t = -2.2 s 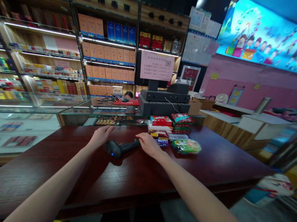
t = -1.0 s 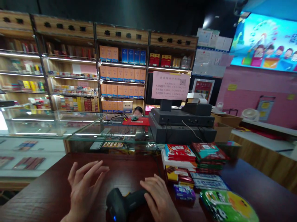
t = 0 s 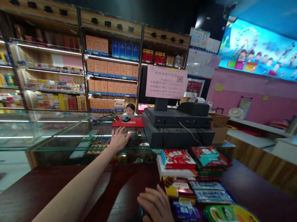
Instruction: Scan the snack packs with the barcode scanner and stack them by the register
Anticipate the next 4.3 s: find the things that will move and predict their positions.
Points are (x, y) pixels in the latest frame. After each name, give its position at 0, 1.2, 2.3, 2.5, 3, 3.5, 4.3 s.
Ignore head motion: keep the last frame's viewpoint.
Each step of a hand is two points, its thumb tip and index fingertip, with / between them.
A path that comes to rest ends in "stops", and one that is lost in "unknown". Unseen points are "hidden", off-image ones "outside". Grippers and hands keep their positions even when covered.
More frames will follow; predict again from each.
left hand: (131, 135)/(131, 135) (111, 151)/(116, 158) (138, 210)/(140, 200) (134, 211)/(136, 203) (143, 217)/(146, 208) (168, 189)/(167, 166) (173, 180)/(170, 162)
right hand: (143, 217)/(137, 201) (146, 215)/(138, 206) (151, 216)/(146, 205) outside/(142, 209) (172, 190)/(166, 179) (185, 173)/(186, 159) (186, 174)/(188, 159)

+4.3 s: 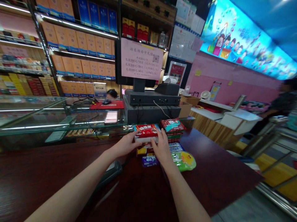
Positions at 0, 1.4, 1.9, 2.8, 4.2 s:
red snack pack with blue ends: (147, 131) (129, 132) (111, 132) (104, 138) (101, 147)
left hand: (141, 143)/(141, 132) (114, 146)/(116, 132) (92, 148)/(95, 136) (81, 153)/(85, 144) (78, 148)/(79, 145)
right hand: (153, 138)/(156, 128) (140, 143)/(143, 130) (123, 146)/(126, 130) (121, 151)/(120, 136) (120, 151)/(118, 136)

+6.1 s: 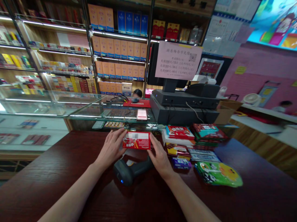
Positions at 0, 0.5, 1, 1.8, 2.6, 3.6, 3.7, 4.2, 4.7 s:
black handheld barcode scanner: (133, 171) (133, 171) (133, 171) (131, 171) (138, 154) (129, 173) stops
red snack pack with blue ends: (136, 140) (136, 140) (127, 134) (122, 133) (123, 133) (123, 132) (124, 133) (129, 137) (128, 135)
left hand: (124, 145)/(128, 130) (123, 146)/(126, 131) (115, 142)/(116, 128) (111, 141)/(112, 128) (111, 141)/(113, 129) (111, 141)/(113, 130) (112, 141)/(113, 130) (116, 143)/(119, 133) (114, 140)/(116, 126)
right hand: (151, 149)/(151, 134) (151, 149)/(150, 134) (145, 159)/(140, 146) (135, 177)/(130, 159) (141, 160)/(139, 141) (134, 182)/(128, 158) (133, 183)/(129, 156) (145, 141)/(147, 131) (138, 137)/(139, 128)

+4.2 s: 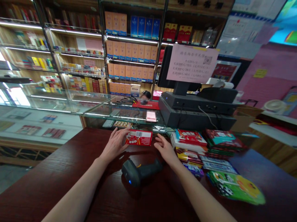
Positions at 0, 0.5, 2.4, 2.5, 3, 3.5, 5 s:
red snack pack with blue ends: (139, 138) (138, 136) (114, 134) stops
left hand: (126, 143)/(130, 133) (125, 140)/(128, 126) (102, 141)/(103, 136) (103, 141)/(103, 136) (105, 139)/(103, 133) (117, 139)/(121, 133) (164, 141)/(170, 136)
right hand: (155, 144)/(156, 134) (148, 139)/(149, 130) (121, 145)/(120, 134) (121, 145)/(121, 134) (125, 145)/(122, 133) (142, 143)/(138, 134) (196, 141)/(192, 133)

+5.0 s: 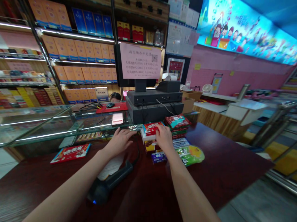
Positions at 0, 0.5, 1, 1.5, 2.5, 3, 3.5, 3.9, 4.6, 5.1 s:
red snack pack with blue ends: (152, 128) (153, 129) (150, 129) (143, 130) (118, 135) (112, 140) (111, 141) (109, 142) (106, 147) (109, 144)
left hand: (131, 141)/(136, 134) (142, 142)/(148, 130) (138, 144)/(143, 133) (134, 145)/(137, 136) (104, 149)/(107, 141) (96, 155)/(99, 148) (96, 158)/(98, 150) (94, 158)/(95, 150) (91, 152)/(93, 150) (98, 157)/(91, 141)
right hand: (158, 131)/(154, 125) (160, 132)/(157, 125) (159, 132)/(159, 125) (153, 133)/(154, 127) (132, 144)/(131, 131) (127, 150)/(126, 135) (126, 151)/(124, 137) (126, 152)/(124, 137) (126, 149)/(122, 138) (126, 150)/(122, 139)

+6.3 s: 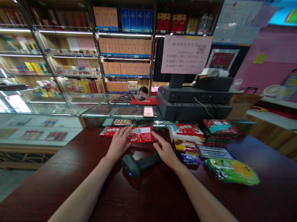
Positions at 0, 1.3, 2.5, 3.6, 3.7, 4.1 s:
black handheld barcode scanner: (140, 165) (138, 165) (143, 147) (139, 161) stops
red snack pack with blue ends: (140, 134) (129, 129) (128, 129) (128, 129) (128, 129) (131, 129)
left hand: (129, 141)/(132, 126) (119, 137)/(120, 128) (118, 136)/(120, 127) (119, 136)/(119, 127) stops
right hand: (155, 144)/(151, 132) (147, 174)/(138, 152) (149, 154)/(145, 136) (147, 166)/(139, 144) (147, 167)/(139, 145) (146, 174)/(139, 148)

